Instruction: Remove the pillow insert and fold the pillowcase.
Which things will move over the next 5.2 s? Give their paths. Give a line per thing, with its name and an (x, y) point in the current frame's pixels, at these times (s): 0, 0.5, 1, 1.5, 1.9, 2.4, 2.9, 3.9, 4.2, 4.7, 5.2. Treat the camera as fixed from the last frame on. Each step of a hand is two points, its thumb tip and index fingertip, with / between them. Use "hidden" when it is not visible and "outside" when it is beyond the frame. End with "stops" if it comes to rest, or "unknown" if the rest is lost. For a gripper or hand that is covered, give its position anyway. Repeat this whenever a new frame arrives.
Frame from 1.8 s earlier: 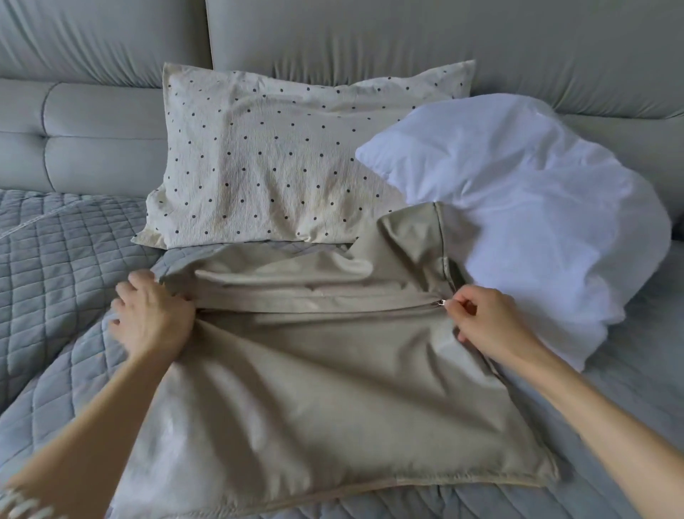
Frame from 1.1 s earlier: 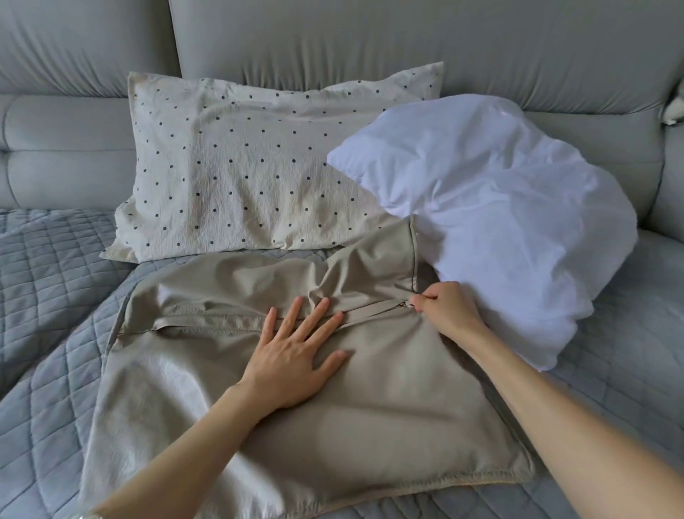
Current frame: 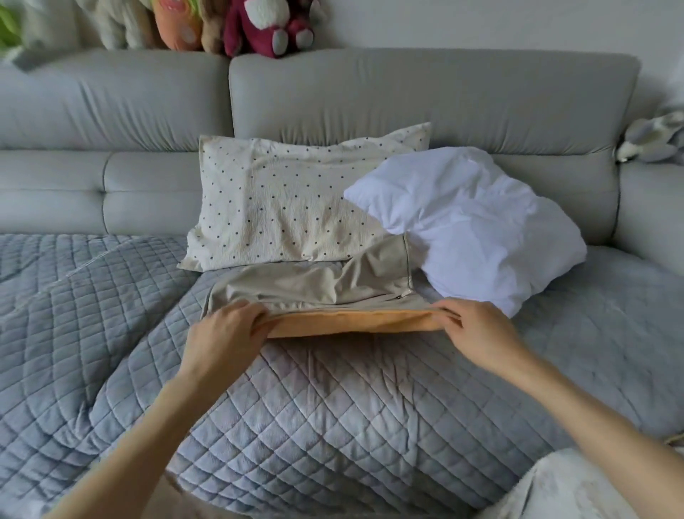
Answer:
orange and beige zippered pillowcase: (326, 300) (341, 343) (329, 321) (333, 333) (337, 325) (394, 302) (404, 310) (394, 332) (390, 330) (389, 318) (432, 297)
left hand: (278, 313)/(266, 321) (243, 331)/(233, 335) (252, 248)/(249, 254) (261, 281)/(234, 284) (236, 304)/(227, 325) (398, 225)/(393, 234) (442, 290)/(430, 289) (388, 291)/(380, 276) (391, 298)/(382, 281) (359, 307)/(340, 292) (385, 265)/(383, 271)
right hand: (434, 308)/(426, 305) (451, 317)/(501, 323) (409, 255)/(406, 255) (391, 284)/(401, 273) (315, 308)/(325, 289) (444, 256)/(430, 267) (444, 297)/(447, 285) (399, 288)/(396, 281) (397, 294)/(394, 284) (422, 307)/(443, 290) (483, 289)/(482, 281)

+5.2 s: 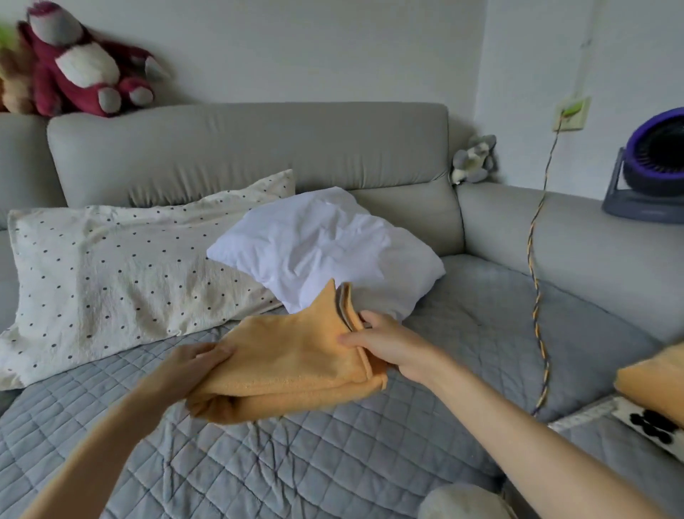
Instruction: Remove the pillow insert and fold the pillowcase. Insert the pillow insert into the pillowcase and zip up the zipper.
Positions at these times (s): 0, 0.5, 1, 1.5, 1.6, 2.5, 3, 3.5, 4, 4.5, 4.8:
orange and beige zippered pillowcase: (294, 358) (563, 296) (572, 316) (593, 319) stops
white pillow insert: (331, 251) (331, 251) (331, 251) (331, 251) (331, 251) (374, 308) (383, 325) (378, 325) (384, 331) (381, 307) (372, 302)
left hand: (233, 340)/(235, 344) (505, 288)/(489, 285) (536, 336)/(529, 316) (455, 344)/(463, 330) (388, 295)/(384, 278) (348, 308)/(342, 312) (371, 257)/(371, 255) (367, 313)/(356, 324) (378, 317)/(378, 307) (367, 268)/(366, 260) (364, 275)/(360, 270)
right hand: (337, 341)/(337, 330) (633, 312)/(624, 302) (606, 325)/(628, 307) (520, 321)/(528, 328) (468, 317)/(471, 329) (390, 309)/(416, 341) (401, 279)/(401, 280) (394, 302)/(400, 318) (407, 315)/(404, 321) (382, 267)/(387, 261) (373, 273)/(379, 267)

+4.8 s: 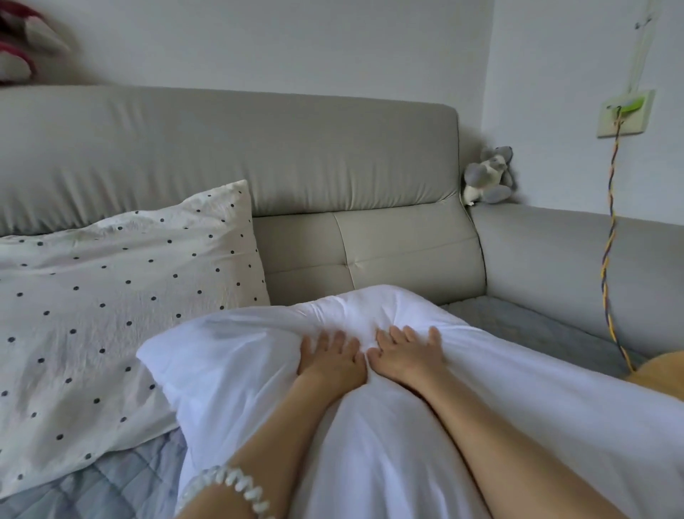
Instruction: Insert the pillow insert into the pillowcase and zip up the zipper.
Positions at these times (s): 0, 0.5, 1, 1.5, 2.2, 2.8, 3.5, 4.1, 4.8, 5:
white pillow insert: (374, 407) (386, 427) outside hidden hidden hidden hidden hidden hidden hidden
left hand: (358, 351)/(351, 337) (362, 361)/(356, 356) outside/(413, 410) outside/(559, 473) outside/(520, 507) unknown
right hand: (373, 347)/(381, 332) (386, 359)/(388, 356) outside/(466, 455) outside unknown

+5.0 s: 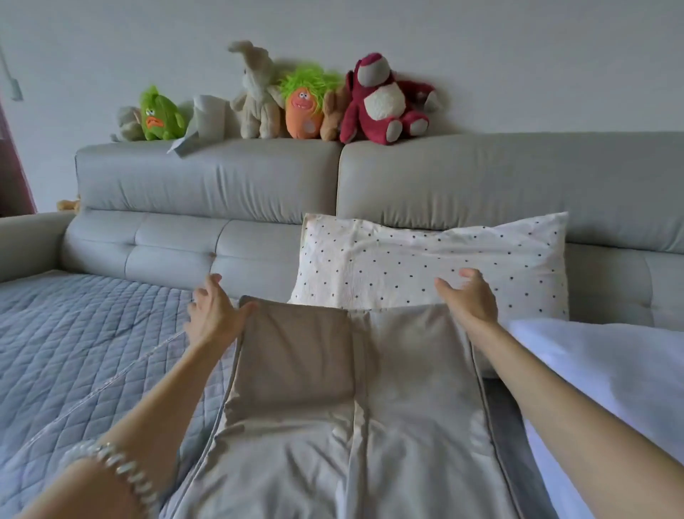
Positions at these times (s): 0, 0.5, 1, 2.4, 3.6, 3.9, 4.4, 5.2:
orange and beige zippered pillowcase: (355, 417) (355, 417) (357, 464) (348, 460) (359, 458) (357, 430) (352, 335) (384, 363)
left hand: (256, 300)/(219, 279) (340, 495)/(339, 480) outside (353, 357)/(349, 357) (258, 397)/(261, 385) (357, 268)/(375, 262) (346, 137)/(338, 118) (333, 195)/(314, 183)
right hand: (438, 276)/(459, 272) (359, 509)/(362, 458) outside/(372, 518) (372, 423)/(374, 404) (451, 424)/(464, 434) (446, 402)/(449, 410) (461, 207)/(479, 223) (459, 196)/(498, 205)

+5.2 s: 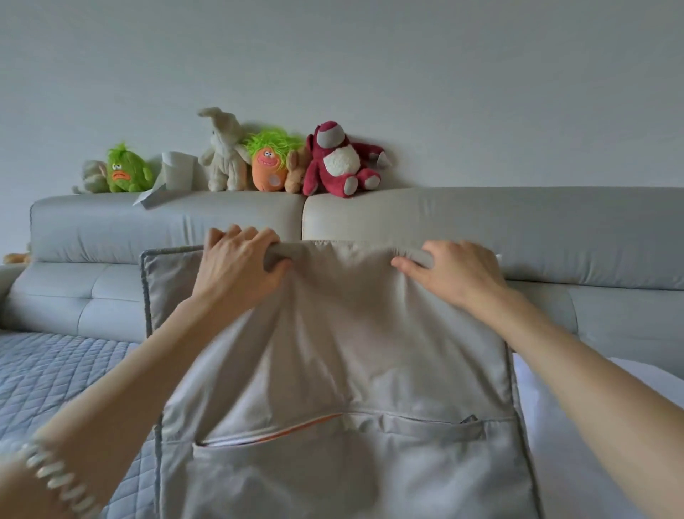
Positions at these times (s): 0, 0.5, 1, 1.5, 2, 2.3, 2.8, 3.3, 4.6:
orange and beige zippered pillowcase: (342, 407) (355, 393) (347, 442) (347, 442) (345, 478) outside (346, 509) outside outside
left hand: (290, 256)/(274, 246) (317, 334)/(320, 325) (317, 357)/(322, 346) outside outside outside (327, 486)/(337, 482) (295, 438)/(304, 431) (311, 384)/(307, 385)
right hand: (394, 255)/(427, 261) (388, 335)/(402, 318) (379, 375)/(385, 355) outside/(383, 504) outside outside (382, 481)/(383, 494) (378, 482)/(376, 466) (403, 391)/(414, 396)

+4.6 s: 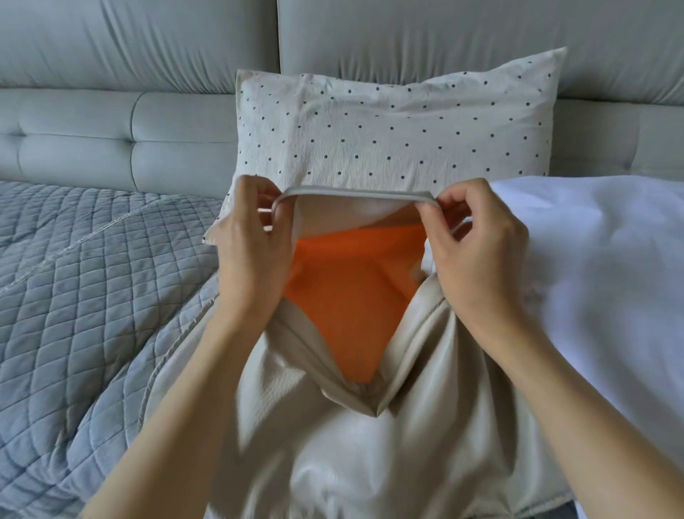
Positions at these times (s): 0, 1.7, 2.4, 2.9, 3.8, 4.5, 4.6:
white pillow insert: (598, 310) (598, 310) (578, 355) (569, 332) (478, 335) (427, 408) (420, 411)
orange and beige zippered pillowcase: (358, 364) (437, 238) stops
left hand: (285, 192)/(279, 193) (358, 227)/(357, 219) (569, 190)/(495, 195) (623, 158)/(524, 163) (517, 102)/(389, 84) (335, 422)/(296, 259) (314, 385)/(282, 267)
right hand: (426, 195)/(439, 206) (468, 275)/(468, 249) outside outside unknown

